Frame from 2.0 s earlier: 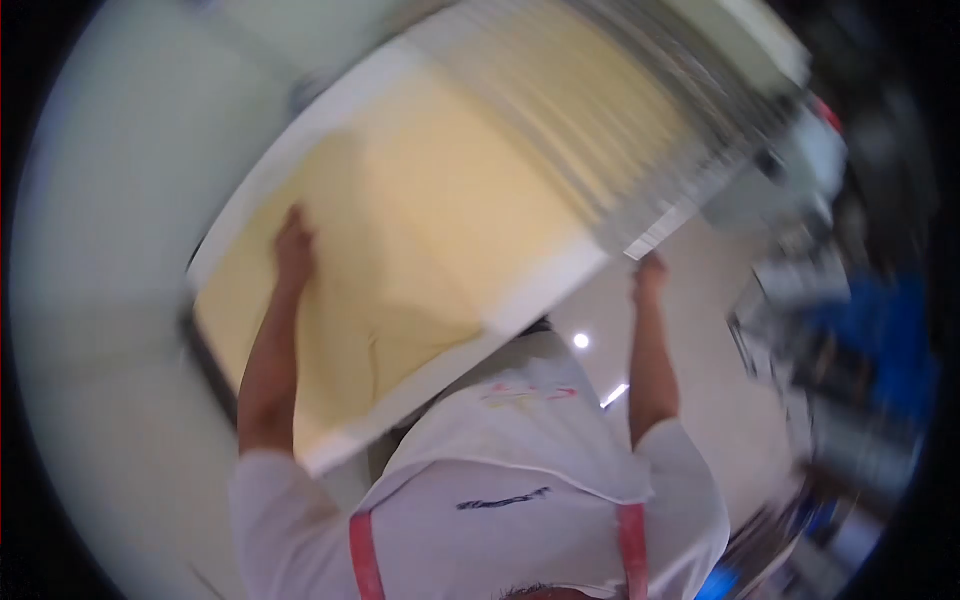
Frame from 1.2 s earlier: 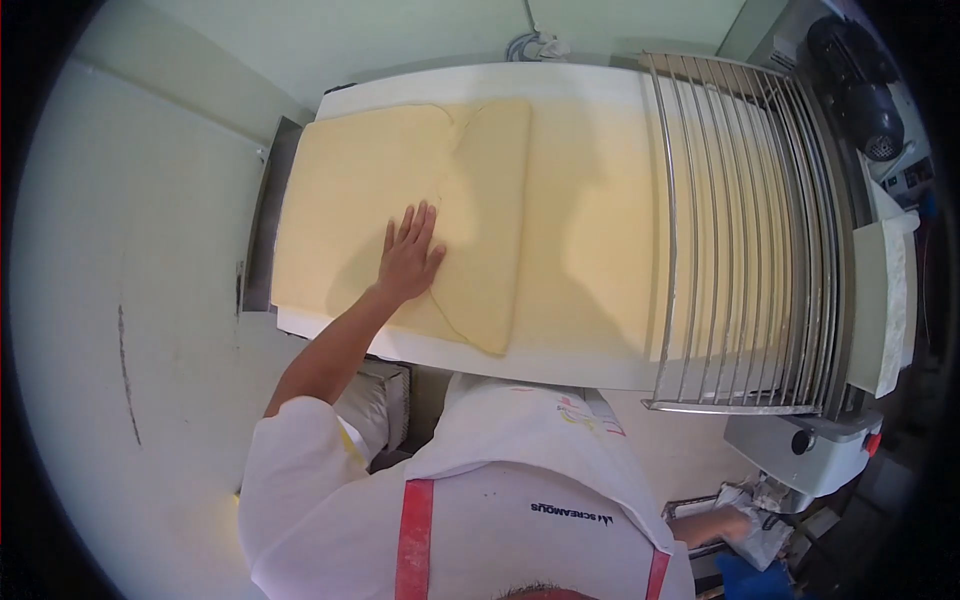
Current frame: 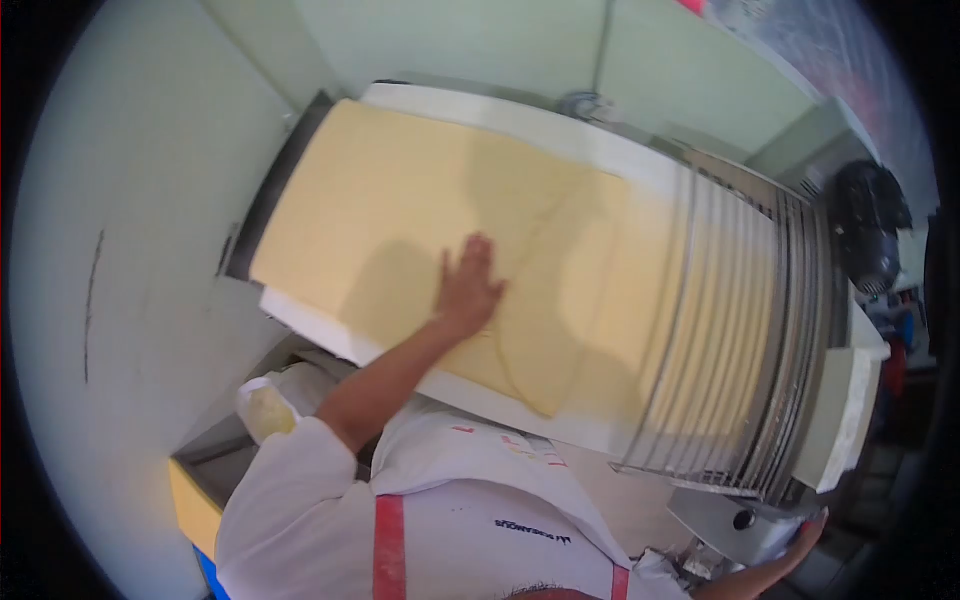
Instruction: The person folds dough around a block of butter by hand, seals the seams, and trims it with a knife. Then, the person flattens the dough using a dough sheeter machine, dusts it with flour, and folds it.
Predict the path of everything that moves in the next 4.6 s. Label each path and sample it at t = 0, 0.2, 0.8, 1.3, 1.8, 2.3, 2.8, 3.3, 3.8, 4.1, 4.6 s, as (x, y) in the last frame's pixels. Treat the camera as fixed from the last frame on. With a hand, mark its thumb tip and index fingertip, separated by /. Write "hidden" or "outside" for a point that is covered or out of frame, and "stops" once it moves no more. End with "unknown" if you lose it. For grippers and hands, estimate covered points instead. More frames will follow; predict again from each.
pale yellow dough sheet: (442, 247) (439, 250) (440, 245) (425, 242) (465, 248) (482, 262) (467, 255) (493, 242) (537, 276) (535, 277) (520, 272)
left hand: (502, 282)/(485, 242) (481, 278)/(478, 236) (331, 146)/(331, 126) (259, 245)/(270, 248) (322, 145)/(327, 147) (464, 143)/(467, 133) (504, 122)/(488, 119) (575, 85)/(547, 91) (656, 171)/(627, 165) (655, 178)/(629, 169) (616, 276)/(627, 229)
right hand: (825, 514)/(828, 510) (820, 523)/(827, 522) (501, 334)/(538, 312) (263, 273)/(269, 245) (299, 272)/(303, 242) (392, 332)/(407, 315) (392, 306)/(411, 297) (442, 346)/(464, 324) (551, 384)/(557, 369) (561, 388)/(568, 373) (560, 431)/(565, 404)

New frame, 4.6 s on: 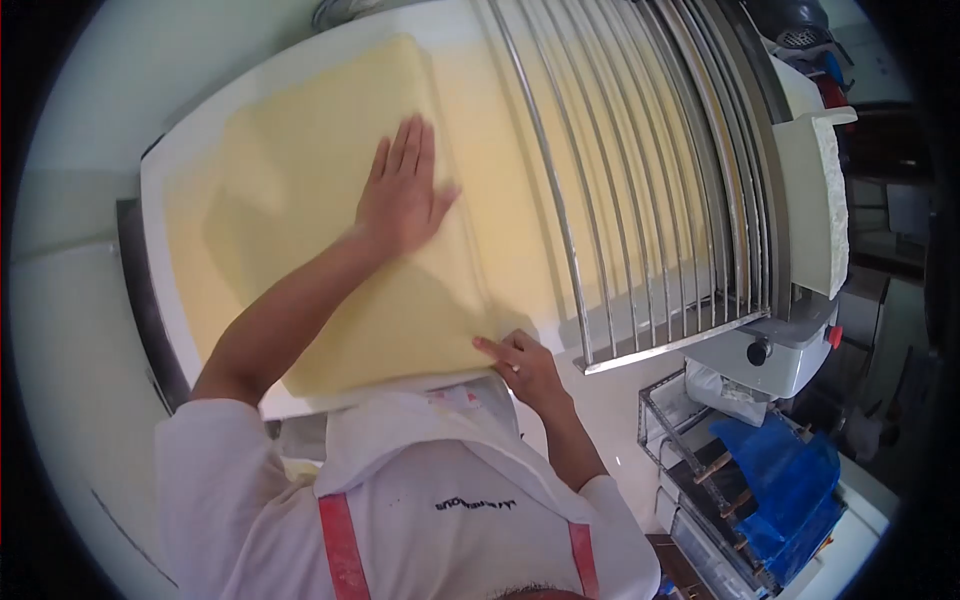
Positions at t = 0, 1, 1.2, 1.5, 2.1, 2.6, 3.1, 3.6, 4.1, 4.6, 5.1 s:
pale yellow dough sheet: (353, 232) (342, 228) (342, 228) (342, 228) (342, 228) (363, 226) (362, 219) (322, 190) (311, 230) (274, 267) (283, 253)
left hand: (445, 172)/(422, 113) (458, 372)/(464, 327) (294, 287)/(260, 244) (281, 338)/(246, 304) (242, 315)/(220, 267) (358, 76)/(357, 46) (383, 72)/(415, 55) (257, 34)/(281, 7) (241, 366)/(214, 339) (238, 372)/(211, 351) (232, 336)/(234, 322)
right hand: (494, 369)/(479, 344) (892, 281)/(880, 271) (842, 479)/(832, 469) (452, 372)/(455, 356) (319, 184)/(314, 126) (453, 328)/(499, 306) (446, 346)/(475, 331) (425, 299)/(491, 259) (485, 338)/(487, 299) (249, 368)/(218, 342) (248, 332)/(230, 295)

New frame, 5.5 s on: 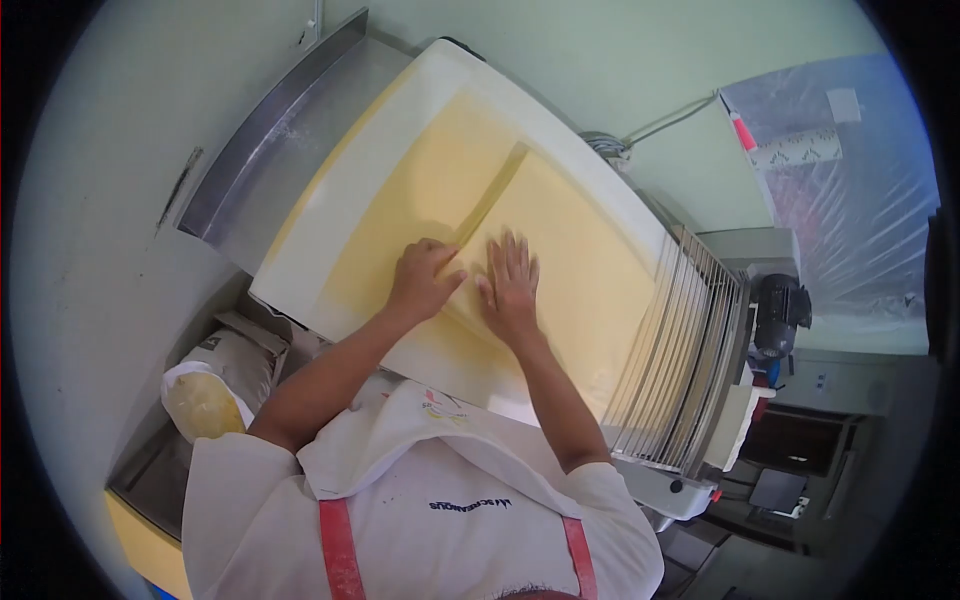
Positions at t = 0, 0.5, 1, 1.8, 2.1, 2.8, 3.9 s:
pale yellow dough sheet: (555, 270) (543, 254) (540, 258) (566, 304) (573, 306) (575, 303) (589, 315)
left hand: (458, 275)/(451, 250) (462, 277)/(456, 251) (471, 265)/(449, 262) (537, 305)/(554, 262) (595, 407)/(622, 371) (601, 409)/(627, 370) (612, 407)/(632, 372)
right hand: (476, 278)/(492, 240) (469, 249)/(493, 246) (456, 231)/(475, 230) (569, 308)/(597, 294) (612, 402)/(620, 392) (608, 395)/(619, 392) (625, 418)/(638, 402)

